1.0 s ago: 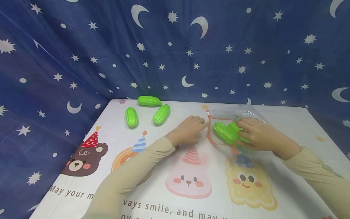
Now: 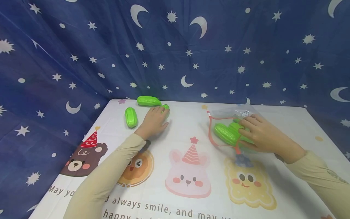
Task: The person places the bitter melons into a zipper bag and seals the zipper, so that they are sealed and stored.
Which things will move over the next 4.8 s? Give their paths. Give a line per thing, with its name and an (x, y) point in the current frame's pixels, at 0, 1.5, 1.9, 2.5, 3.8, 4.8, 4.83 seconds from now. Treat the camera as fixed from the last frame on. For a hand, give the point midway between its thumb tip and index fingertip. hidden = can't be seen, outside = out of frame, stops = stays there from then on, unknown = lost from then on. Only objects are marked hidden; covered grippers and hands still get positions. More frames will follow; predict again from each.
green bitter melon: (165, 108) (164, 113) (163, 113) (163, 113) (168, 114) (172, 116) (173, 116)
left hand: (168, 116) (163, 113) (160, 114) (159, 116) (162, 114) (165, 114) (166, 115)

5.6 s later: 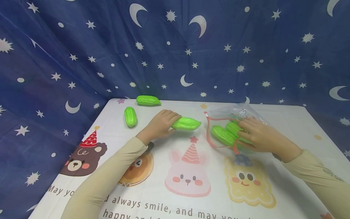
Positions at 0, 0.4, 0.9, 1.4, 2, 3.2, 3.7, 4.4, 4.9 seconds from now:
green bitter melon: (185, 124) (193, 131) (200, 135) (204, 136) (209, 135) (221, 135) (223, 135) (223, 133) (225, 132)
left hand: (178, 123) (186, 128) (195, 133) (198, 133) (202, 131) (214, 130) (215, 129) (212, 126) (211, 130)

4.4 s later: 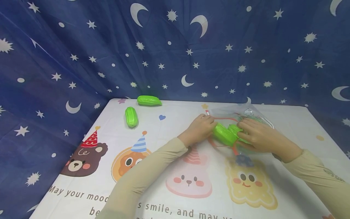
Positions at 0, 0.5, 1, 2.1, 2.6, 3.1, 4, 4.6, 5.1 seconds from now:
left hand: (213, 127) (212, 130) (207, 132) (168, 121) (152, 115) (141, 112) (135, 114) (130, 115) (128, 117)

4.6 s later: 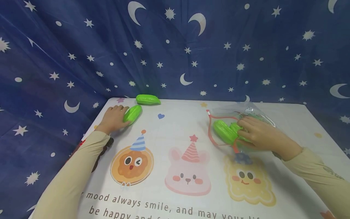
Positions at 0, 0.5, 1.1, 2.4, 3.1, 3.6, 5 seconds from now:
green bitter melon: (132, 114) (133, 115) (135, 115) (137, 116) (138, 116) (139, 115) (149, 114)
left hand: (129, 114) (127, 117) (129, 118) (130, 118) (130, 118) (131, 116) (141, 113)

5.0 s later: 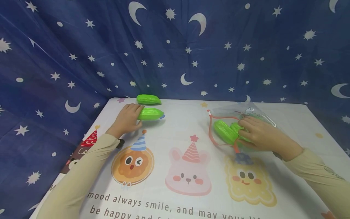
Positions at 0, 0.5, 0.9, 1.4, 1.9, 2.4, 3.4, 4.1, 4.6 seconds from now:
green bitter melon: (150, 114) (160, 116) (170, 119) (180, 123) (190, 127) (199, 129) (207, 132) (211, 130) (211, 130)
left hand: (142, 113) (153, 115) (161, 117) (171, 121) (181, 125) (190, 128) (200, 130) (205, 129) (205, 130)

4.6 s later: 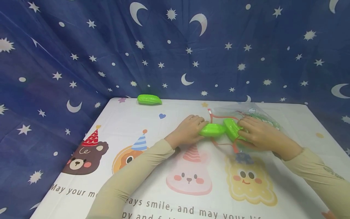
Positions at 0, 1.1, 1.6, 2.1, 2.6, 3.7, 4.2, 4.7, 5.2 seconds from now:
green bitter melon: (212, 130) (222, 140) (227, 136) stops
left hand: (206, 129) (218, 137) (220, 132) (218, 128) (218, 128) (202, 127) (184, 115) (169, 104) (159, 100)

